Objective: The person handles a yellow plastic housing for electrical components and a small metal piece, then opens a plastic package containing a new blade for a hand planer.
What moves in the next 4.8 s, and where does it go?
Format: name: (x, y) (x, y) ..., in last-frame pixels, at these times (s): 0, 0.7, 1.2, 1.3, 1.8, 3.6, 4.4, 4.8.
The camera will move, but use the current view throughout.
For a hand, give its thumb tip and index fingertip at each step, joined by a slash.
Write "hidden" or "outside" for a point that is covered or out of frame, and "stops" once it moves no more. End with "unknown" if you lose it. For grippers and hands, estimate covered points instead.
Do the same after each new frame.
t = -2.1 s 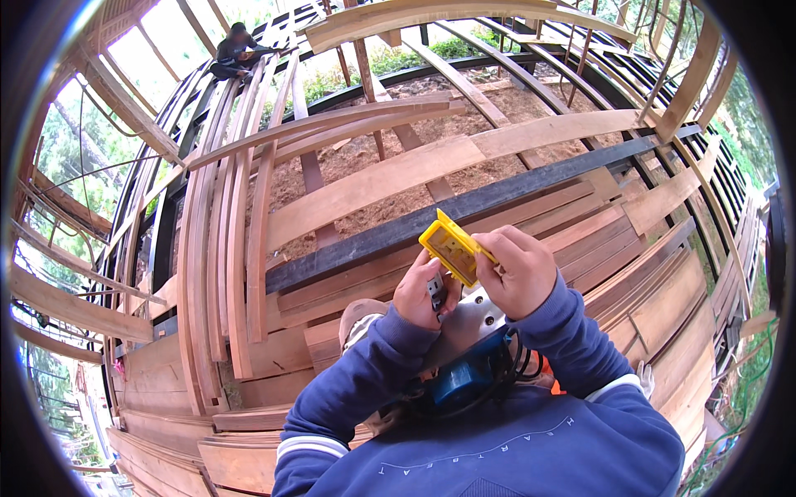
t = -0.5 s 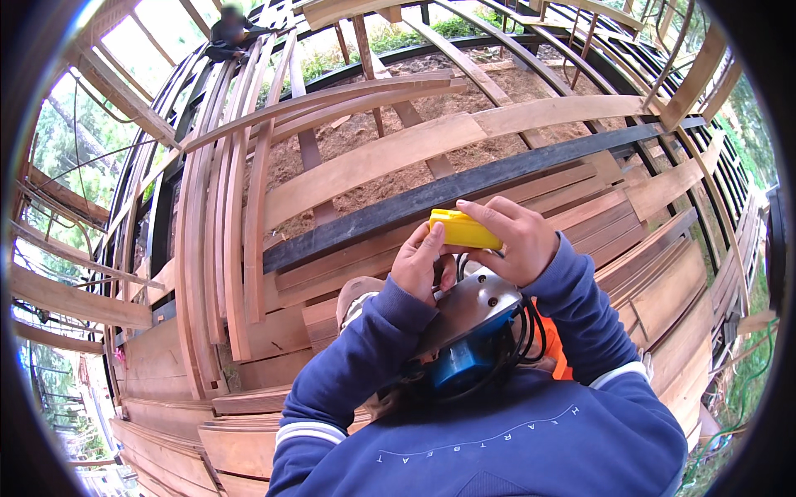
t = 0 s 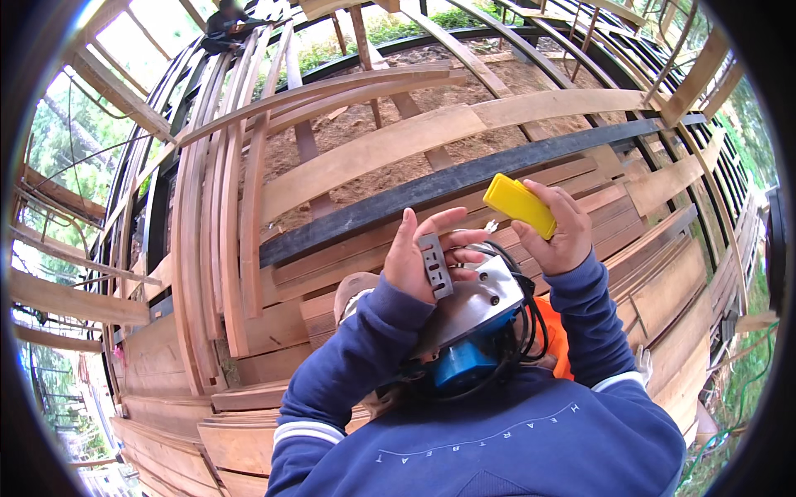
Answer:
yellow plastic case: (519, 205) (636, 316) (614, 331) stops
small slotted metal blade: (434, 265) (386, 251) (332, 257) (313, 279) (328, 412) hidden hidden hidden
orange bag: (552, 342) (552, 342) (552, 342) (552, 342) (552, 342) (566, 345) (576, 358) (584, 365)
left hand: (408, 203)/(464, 210) (368, 204)/(391, 190) (299, 243)/(323, 211) (288, 269)/(297, 235) (314, 402)/(310, 395) (554, 402)/(575, 378) (550, 394)/(555, 394) (551, 397)/(556, 387)
right hand: (519, 224)/(531, 182) (612, 325)/(620, 326) (629, 324)/(634, 324) (634, 320)/(638, 320) (668, 307)/(669, 311) (557, 387)/(554, 373) (571, 362)/(566, 341) (615, 326)/(611, 321)

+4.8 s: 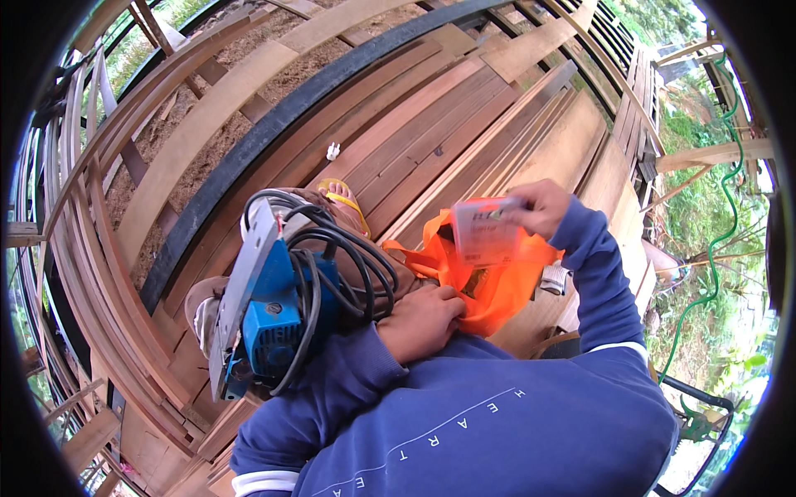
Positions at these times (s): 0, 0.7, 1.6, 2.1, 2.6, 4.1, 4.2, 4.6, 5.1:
green and black planer blade package: (488, 230) (189, 238) (182, 258) (184, 248) (185, 224) (171, 268) (169, 270) (214, 229) (192, 221)
orange bag: (483, 276) (466, 222) stops
left hand: (456, 325)/(460, 310) (104, 272)/(156, 198) (132, 303)/(145, 243) (169, 293)/(144, 268) (186, 279)/(163, 246) (164, 287)/(163, 250) (166, 288)/(163, 251) (155, 298)/(171, 237) (173, 277)/(170, 224)
right hand: (507, 217)/(500, 211) (298, 218)/(256, 221) (271, 257)/(263, 237) (260, 215)/(270, 204) (252, 176)/(254, 164) (249, 257)/(246, 258) (243, 253)/(240, 255) (290, 154)/(278, 156) (216, 249)/(199, 192)

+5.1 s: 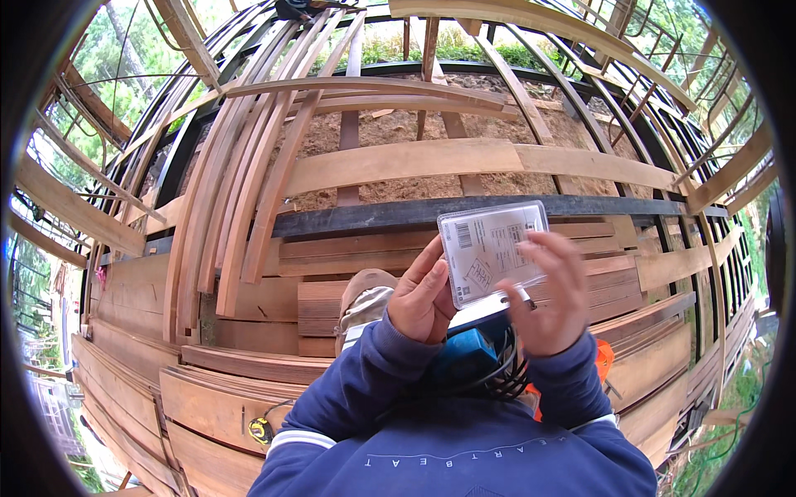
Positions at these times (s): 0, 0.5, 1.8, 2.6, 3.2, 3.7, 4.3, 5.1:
green and black planer blade package: (494, 251) (480, 239) (460, 241) (465, 281) (468, 287) (459, 257) (492, 256) (489, 270)
left hand: (438, 263)/(451, 230) (460, 283)/(453, 232) (441, 261)/(442, 232) (457, 309)/(461, 232) (456, 309)/(474, 240) (487, 300)/(441, 226) (441, 264)/(458, 266) (463, 279)/(471, 261)
right hand: (505, 281)/(527, 247) (469, 300)/(472, 283) (497, 296)/(498, 288) (489, 261)/(485, 228) (494, 251)/(500, 231) (496, 245)/(493, 222) (528, 229)/(515, 213) (514, 255)/(512, 243)

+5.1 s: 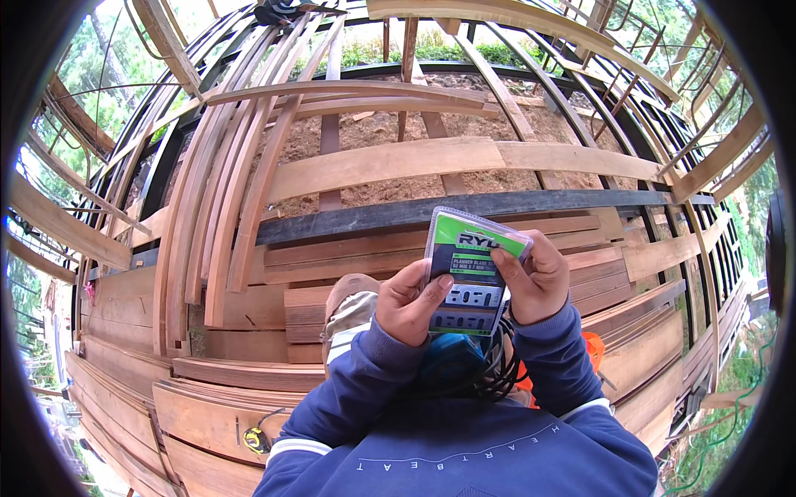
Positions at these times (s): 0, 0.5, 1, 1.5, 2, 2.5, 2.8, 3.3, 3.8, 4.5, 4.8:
green and black planer blade package: (473, 271) (477, 272) (477, 276) (489, 260) (490, 262) (487, 265) (488, 263) (487, 272) (469, 279) (475, 273) (475, 285)
left hand: (447, 280)/(455, 262) (451, 285)/(458, 269) (456, 292)/(464, 276) (458, 295)/(465, 279) (460, 301)/(469, 283) (464, 307)/(472, 291) (459, 296)/(469, 281) (466, 311)/(478, 297) (448, 312)/(461, 291) (449, 303)/(459, 281) (450, 277)/(436, 237)
right hand: (497, 254)/(495, 243) (510, 244)/(499, 237) (530, 232)/(518, 252) (551, 219)/(533, 221) (542, 218)/(518, 218) (531, 217)/(512, 221) (547, 220)/(528, 225) (519, 222)/(510, 225) (500, 234)/(486, 239) (514, 264)/(515, 233) (511, 264)/(522, 251)

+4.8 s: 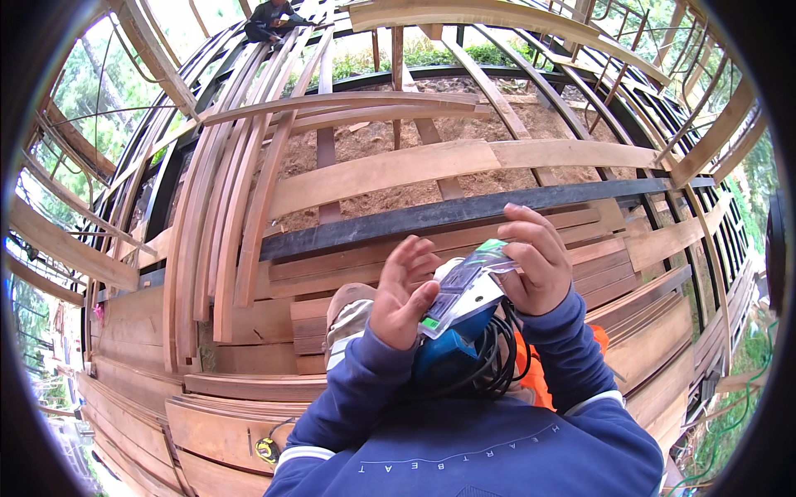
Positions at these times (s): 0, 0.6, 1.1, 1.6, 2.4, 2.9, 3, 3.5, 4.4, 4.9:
green and black planer blade package: (464, 286) (443, 290) (435, 316) (420, 310) (411, 301) (468, 273) (458, 276) (459, 290) (451, 313) (472, 415)
left hand: (438, 279)/(425, 241) (428, 293)/(430, 272) (437, 316)/(434, 290) (431, 309)/(419, 281) (420, 299)/(413, 272) (411, 304)/(412, 252) (417, 299)/(422, 259) (428, 313)/(427, 283) (417, 313)/(426, 293) outside
right hand: (500, 262)/(509, 249) (471, 287)/(485, 285) (444, 320)/(464, 316) (430, 321)/(439, 315) (426, 317)/(428, 302) (507, 280)/(502, 260) (507, 283)/(499, 268) (506, 269)/(506, 233) (494, 293)/(500, 285) (551, 445)/(561, 459)

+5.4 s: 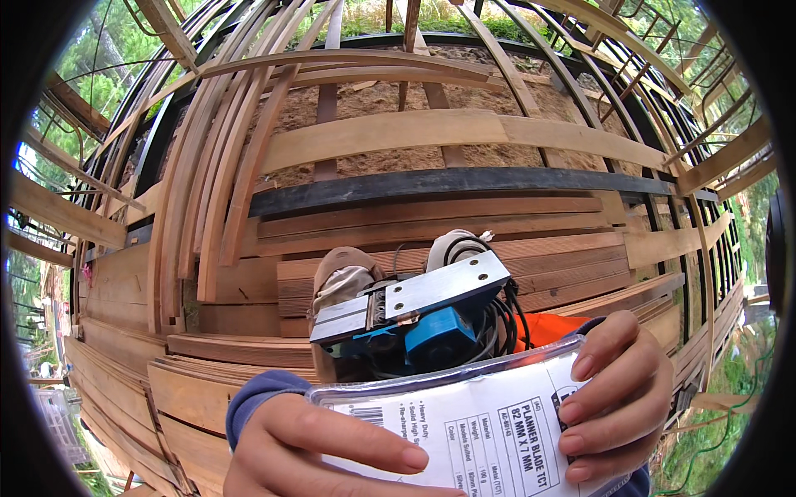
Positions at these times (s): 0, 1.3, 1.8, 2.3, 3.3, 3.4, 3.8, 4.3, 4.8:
green and black planer blade package: (466, 429) (496, 438) (517, 443) (510, 436) (518, 446) (521, 445) (434, 309) (385, 325) (388, 290)
left hand: outside outside outside outside outside outside (405, 302)/(408, 297) (417, 294)/(412, 288) (391, 313)/(402, 287)
right hand: (564, 465)/(567, 485) (574, 477)/(573, 478) (568, 463)/(562, 482) (576, 469)/(575, 476) (577, 478)/(573, 475) (575, 476)/(572, 475) (483, 359)/(484, 310) (421, 345)/(458, 318) (425, 296)/(439, 293)

